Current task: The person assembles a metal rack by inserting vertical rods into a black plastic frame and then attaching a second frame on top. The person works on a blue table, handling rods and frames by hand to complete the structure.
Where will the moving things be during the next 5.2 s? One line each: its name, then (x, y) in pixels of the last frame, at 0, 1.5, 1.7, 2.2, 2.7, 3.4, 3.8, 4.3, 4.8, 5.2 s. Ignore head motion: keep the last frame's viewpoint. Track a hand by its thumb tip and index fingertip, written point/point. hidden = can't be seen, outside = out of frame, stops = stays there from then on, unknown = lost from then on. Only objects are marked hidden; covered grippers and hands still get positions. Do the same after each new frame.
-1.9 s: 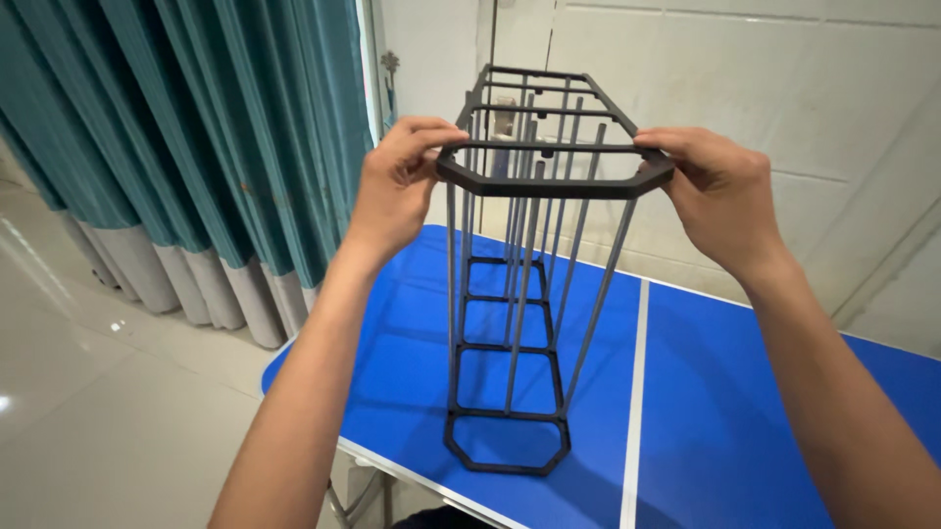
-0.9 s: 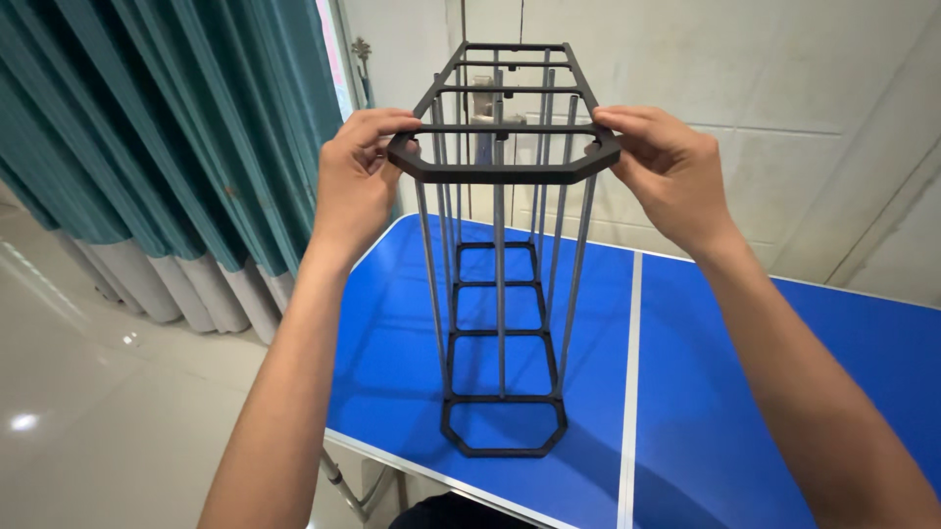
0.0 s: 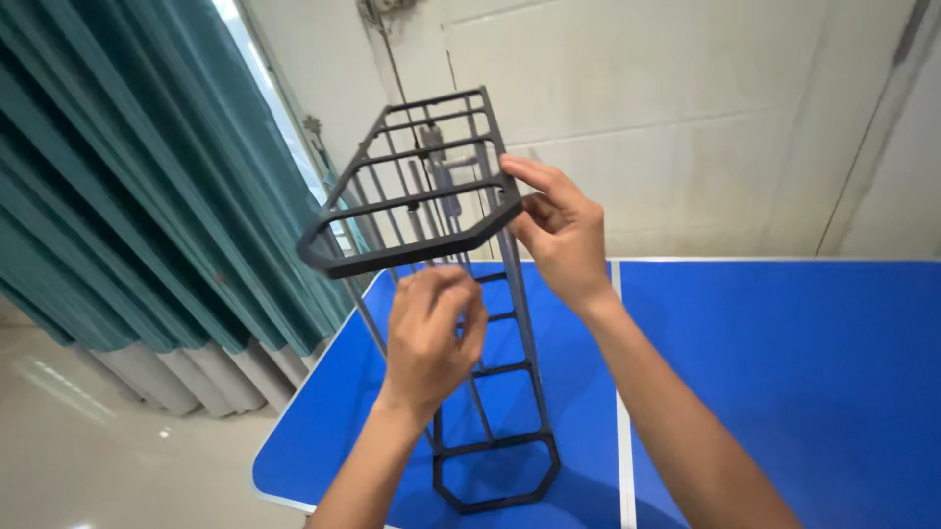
black plastic ladder-shaped frame: (422, 165) (424, 174) (412, 173) (398, 180) stops
black rack frame with gray metal rods: (478, 353) (484, 355) (478, 357) (465, 360) (433, 371) (422, 375) (424, 374) stops
left hand: (470, 292)/(466, 282) (486, 205)/(483, 183) (481, 209)/(480, 184) (475, 222)/(470, 194) (399, 228)/(390, 218) (414, 226)/(420, 222) (411, 225)/(417, 221) (418, 218)/(417, 223) (413, 221)/(423, 226) (406, 221)/(426, 229)
right hand: (506, 209)/(507, 161) (501, 214)/(499, 172) (502, 216)/(491, 172) (499, 215)/(483, 190) (491, 221)/(477, 187) (494, 201)/(484, 188) stops

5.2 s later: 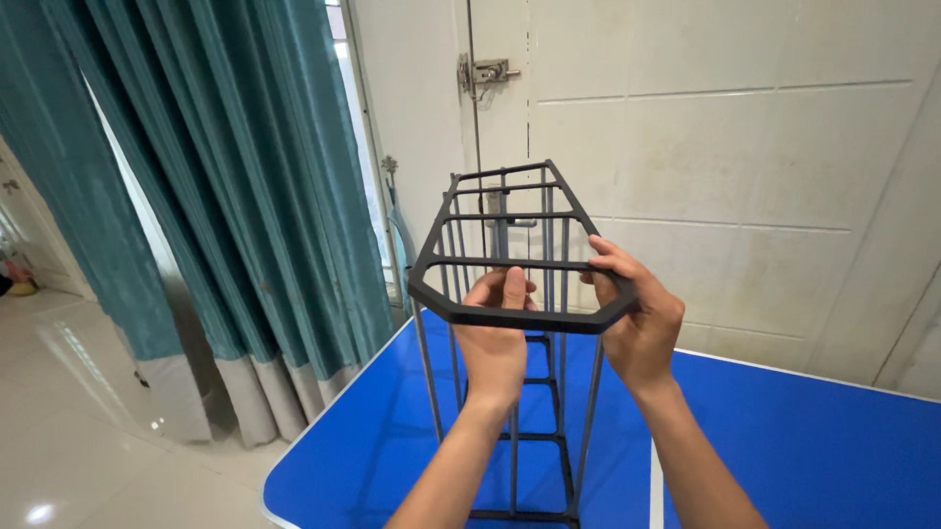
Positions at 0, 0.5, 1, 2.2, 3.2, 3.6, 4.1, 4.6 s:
black plastic ladder-shaped frame: (515, 231) (512, 237) (512, 240) (508, 241) (513, 245) (510, 245) (518, 243) (532, 246)
black rack frame with gray metal rods: (515, 417) (515, 424) (497, 425) (479, 429) (488, 422) (483, 422) (489, 427) (502, 417)
left hand: (520, 271)/(530, 281) (518, 273)/(529, 280) (432, 304)/(407, 289) (457, 280)/(450, 255) (452, 280)/(446, 257) (454, 280)/(448, 258) (453, 280)/(449, 262) (466, 279)/(467, 271)
right hand: (597, 269)/(594, 257) (595, 273)/(592, 261) (601, 269)/(597, 261) (609, 269)/(611, 265) (603, 270)/(605, 267) (599, 274)/(606, 269) (622, 272)/(610, 261) (623, 272)/(629, 267)

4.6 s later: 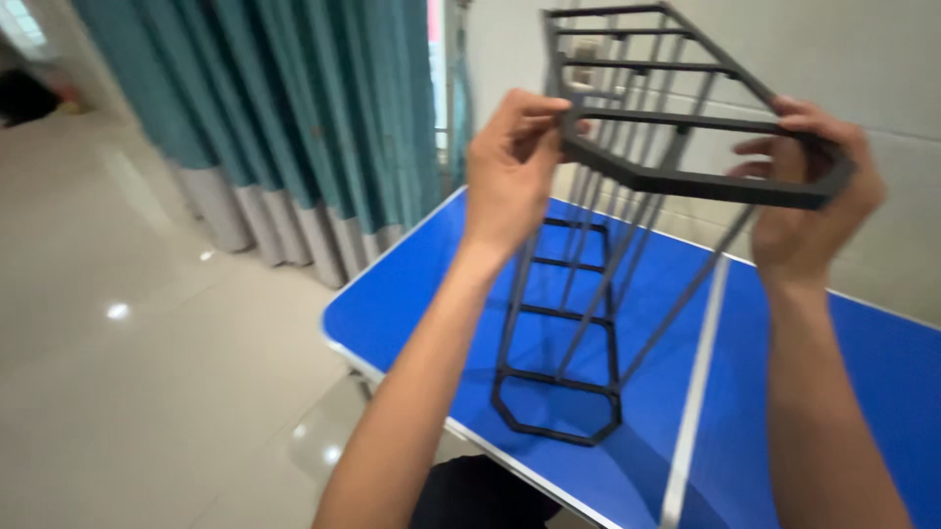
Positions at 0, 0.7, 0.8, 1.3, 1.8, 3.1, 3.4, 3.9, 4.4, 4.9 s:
black plastic ladder-shaped frame: (662, 84) (705, 61) (717, 57) (715, 67) (707, 65) (714, 56) (705, 27) (675, 29) outside (677, 103)
black rack frame with gray metal rods: (579, 294) (586, 280) (600, 286) (608, 289) (607, 294) (620, 296) (614, 287) (605, 287) (613, 302) (613, 302)
left hand: (563, 123)/(566, 111) (600, 95)/(591, 90) (602, 94)/(593, 88) (612, 118)/(597, 104) (617, 124)/(609, 105) (687, 146)/(707, 89) (645, 154)/(669, 63) (624, 158)/(643, 97) (588, 151)/(638, 114) (723, 198)/(689, 225)
right hand: (780, 134)/(787, 128) (829, 124)/(829, 110) (842, 116)/(840, 102) (855, 124)/(853, 120) (861, 123)/(869, 113) (843, 125)/(868, 107) (831, 125)/(877, 98) (832, 149)/(881, 137) (881, 242)/(931, 166) (840, 193)/(828, 172)

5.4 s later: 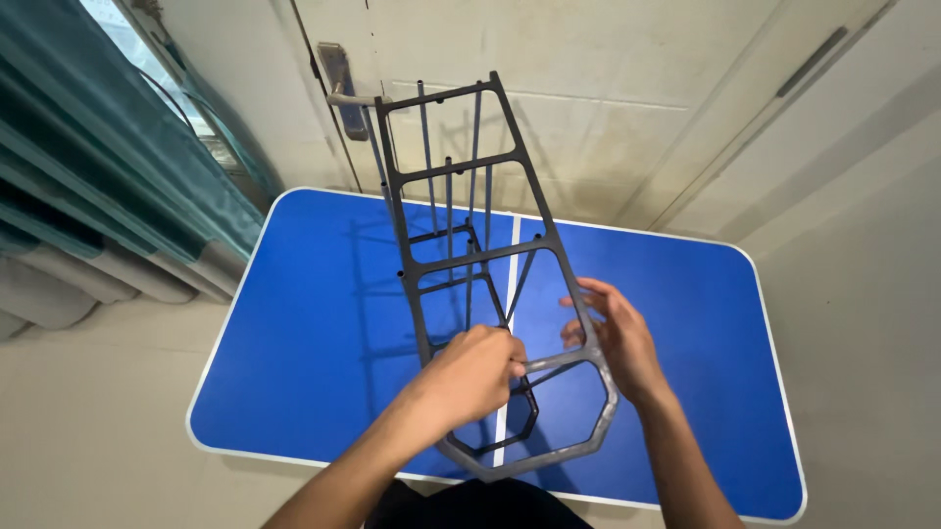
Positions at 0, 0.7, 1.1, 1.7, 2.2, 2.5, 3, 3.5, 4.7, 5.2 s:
left hand: (508, 367)/(516, 368) (546, 307)/(543, 286) (563, 256)/(579, 227) (554, 254)/(574, 227) (555, 250)/(570, 225) (557, 251)/(570, 225) (555, 250)/(569, 222) (602, 395)/(626, 354) (588, 349)/(610, 304) (511, 269)/(502, 261)
right hand: (605, 297)/(578, 280) (547, 249)/(539, 239) (555, 247)/(545, 237) (553, 247)/(544, 244) (553, 248)/(543, 244) (555, 247)/(543, 244) (564, 254)/(556, 238) (622, 358)/(606, 345) (631, 362)/(597, 356) (531, 294)/(513, 283)

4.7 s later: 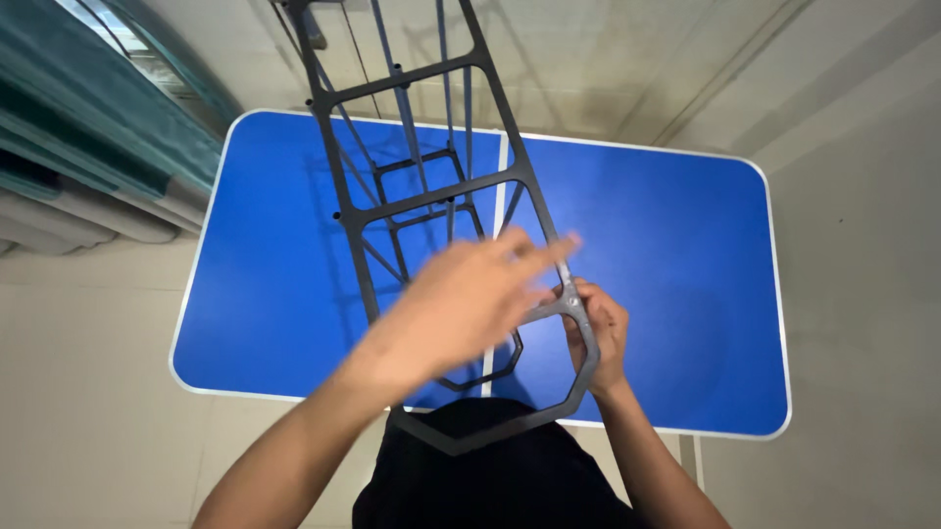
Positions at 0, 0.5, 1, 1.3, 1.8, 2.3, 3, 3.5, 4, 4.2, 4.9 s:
black plastic ladder-shaped frame: (437, 197) (433, 198) (429, 201) (429, 198) (429, 197) (426, 197) (436, 203) (436, 195) (453, 192) (457, 192) (464, 189)
black rack frame with gray metal rods: (445, 257) (445, 257) (445, 257) (445, 257) (445, 257) (445, 257) (409, 259) (400, 244) (408, 232) stops
left hand: (536, 300)/(565, 246) (458, 203)/(448, 193) (443, 218)/(449, 182) (437, 221)/(439, 202) (438, 210)/(438, 192) (322, 213)/(328, 191) (408, 269)/(418, 254) (409, 270)/(414, 261) (411, 266)/(421, 253) stops
right hand: (600, 302)/(565, 294) (487, 230)/(470, 216) (445, 233)/(430, 221) (445, 226)/(430, 212) (503, 238)/(485, 227) (629, 293)/(612, 268) (356, 318)/(374, 245) (372, 281)/(367, 230) (382, 280)/(372, 230) (391, 286)/(380, 232) (397, 279)/(389, 235)

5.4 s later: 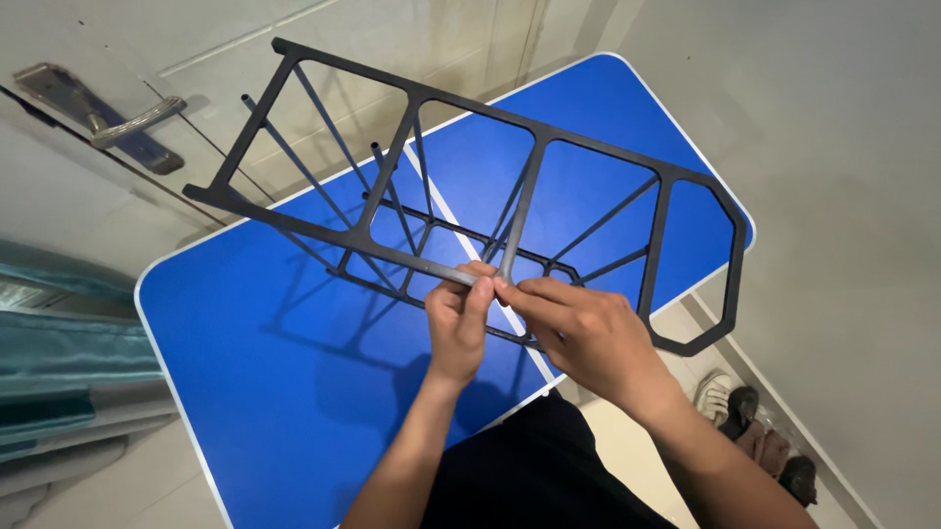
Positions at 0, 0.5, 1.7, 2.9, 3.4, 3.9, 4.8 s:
black plastic ladder-shaped frame: (522, 206) (521, 206) (514, 211) (518, 202) (527, 204) (528, 198) (519, 178)
left hand: (486, 283)/(500, 286) (488, 285)/(498, 287) (499, 282)/(490, 293) (547, 244)/(515, 191) (555, 254)/(525, 196) (542, 255)/(520, 192) (575, 188)/(549, 119)
right hand: (523, 314)/(499, 287) (522, 312)/(499, 276) (619, 241)/(614, 196) (607, 248)/(599, 205) (642, 210)/(676, 151) (622, 227)/(663, 158) (657, 215)/(678, 150)

